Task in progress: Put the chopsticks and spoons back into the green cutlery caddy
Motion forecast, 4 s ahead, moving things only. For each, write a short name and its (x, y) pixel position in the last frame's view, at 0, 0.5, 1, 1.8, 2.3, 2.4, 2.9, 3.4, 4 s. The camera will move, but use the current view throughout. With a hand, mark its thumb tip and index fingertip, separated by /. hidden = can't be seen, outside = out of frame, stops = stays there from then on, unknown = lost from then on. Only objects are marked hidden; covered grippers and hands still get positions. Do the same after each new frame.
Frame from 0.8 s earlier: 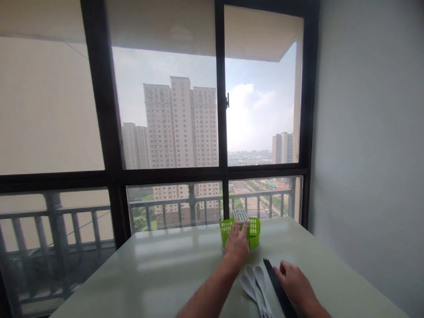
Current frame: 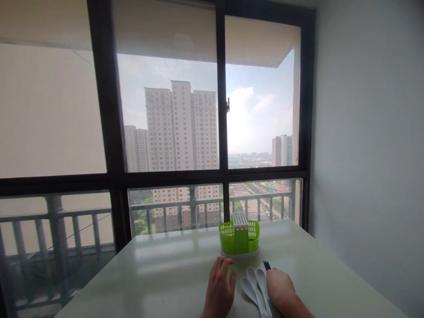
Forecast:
pair of black chopsticks: (272, 283) (273, 284) (248, 268) (227, 263) (225, 261) (224, 247) (226, 220) stops
left hand: (231, 273)/(235, 265) (221, 269)/(220, 276) (231, 280)/(235, 277) (229, 281)/(234, 281) (229, 279)/(232, 278) (227, 275)/(227, 266) (219, 268)/(221, 272) stops
right hand: (276, 280)/(269, 282) (278, 287)/(273, 284) (251, 258)/(253, 262) (228, 256)/(230, 260) (226, 232)/(230, 236) (227, 220)/(230, 223) (231, 202)/(232, 203) (230, 209)/(231, 211) (265, 244)/(270, 249)

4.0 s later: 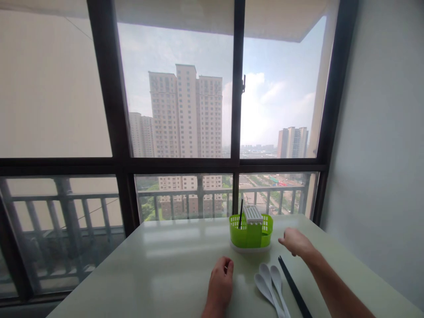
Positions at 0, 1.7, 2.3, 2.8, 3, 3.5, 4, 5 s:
pair of black chopsticks: (293, 286) (296, 268) (245, 266) (246, 270) (246, 242) (241, 213) stops
pair of black chopsticks: (295, 286) (295, 286) (295, 286) (295, 286) (295, 286) hidden hidden (296, 274)
left hand: (232, 261)/(234, 267) (237, 265)/(237, 272) (243, 279)/(248, 278) (245, 282)/(250, 284) (239, 270)/(238, 257) (234, 270)/(234, 256) (235, 272)/(236, 259) (235, 268)/(237, 269)
right hand: (278, 239)/(284, 244) (288, 248)/(287, 250) (246, 254)/(246, 259) (248, 237)/(248, 241) (247, 212)/(247, 216) (240, 193)/(239, 194) (239, 199)/(240, 202) (292, 273)/(288, 271)

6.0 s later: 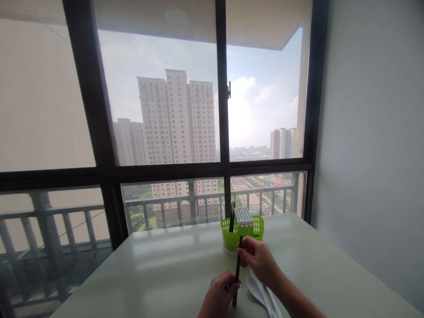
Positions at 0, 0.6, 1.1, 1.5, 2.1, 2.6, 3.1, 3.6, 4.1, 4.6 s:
pair of black chopsticks: (237, 270) (229, 210) (229, 218) (232, 216) stops
white plastic spoon: (269, 287) (269, 287) (269, 287) (269, 287) (269, 287) (269, 281) (264, 232) (245, 231) (230, 230) (230, 230)
left hand: (236, 285)/(240, 288) (223, 267)/(224, 262) (225, 268)/(228, 271) (225, 268)/(228, 272) (227, 270)/(228, 272) (228, 272)/(229, 275) (231, 274)/(230, 282) (231, 273)/(225, 295) stops
right hand: (238, 249)/(239, 251) (236, 189)/(237, 192) (228, 204)/(228, 206) (242, 194)/(239, 195) (273, 285)/(277, 294) (267, 272)/(261, 268) (272, 216)/(270, 216) (233, 221)/(231, 224) (248, 239)/(241, 234) (257, 269)/(252, 265)

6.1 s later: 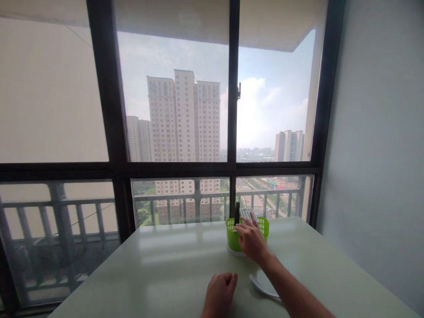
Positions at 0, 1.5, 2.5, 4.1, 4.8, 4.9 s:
green cutlery caddy: (247, 235) (247, 235) (247, 235) (296, 223) (300, 221) (300, 221)
white plastic spoon: (263, 287) (231, 225) (296, 217) stops
left hand: (235, 274)/(233, 295) (234, 273)/(233, 293) (234, 274)/(229, 294) (234, 274)/(225, 290) (234, 272)/(231, 261) (243, 289)/(239, 263)
right hand: (243, 234)/(234, 231) (232, 223)/(230, 222) (273, 249)/(273, 259) (297, 210)/(306, 202) (239, 268)/(238, 266) unknown

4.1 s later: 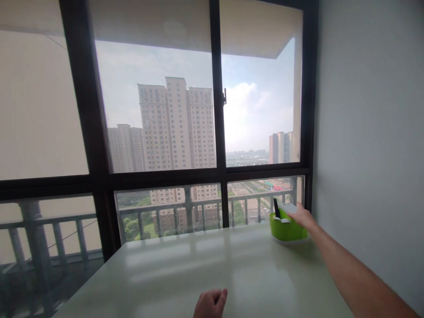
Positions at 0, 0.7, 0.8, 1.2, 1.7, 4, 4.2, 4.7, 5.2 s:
left hand: (226, 289)/(217, 308) (225, 287)/(224, 274) (235, 305)/(232, 275) (239, 310)/(239, 282) (238, 310)/(239, 282) outside/(254, 288) outside/(254, 289) (239, 299)/(236, 316) unknown
right hand: (290, 213)/(298, 203) (231, 282)/(230, 279) unknown

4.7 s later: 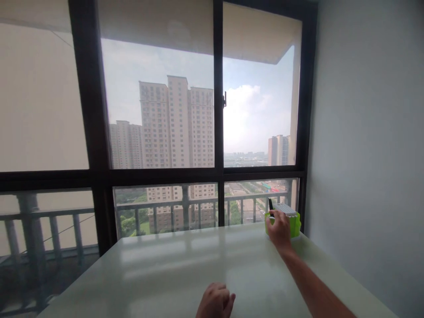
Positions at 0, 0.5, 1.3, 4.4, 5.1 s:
green cutlery caddy: (284, 223) (278, 227) (217, 265) stops
right hand: (269, 219)/(269, 214) (281, 215)/(289, 209) (241, 258)/(245, 241) (239, 261)/(242, 244) (239, 261)/(242, 244)

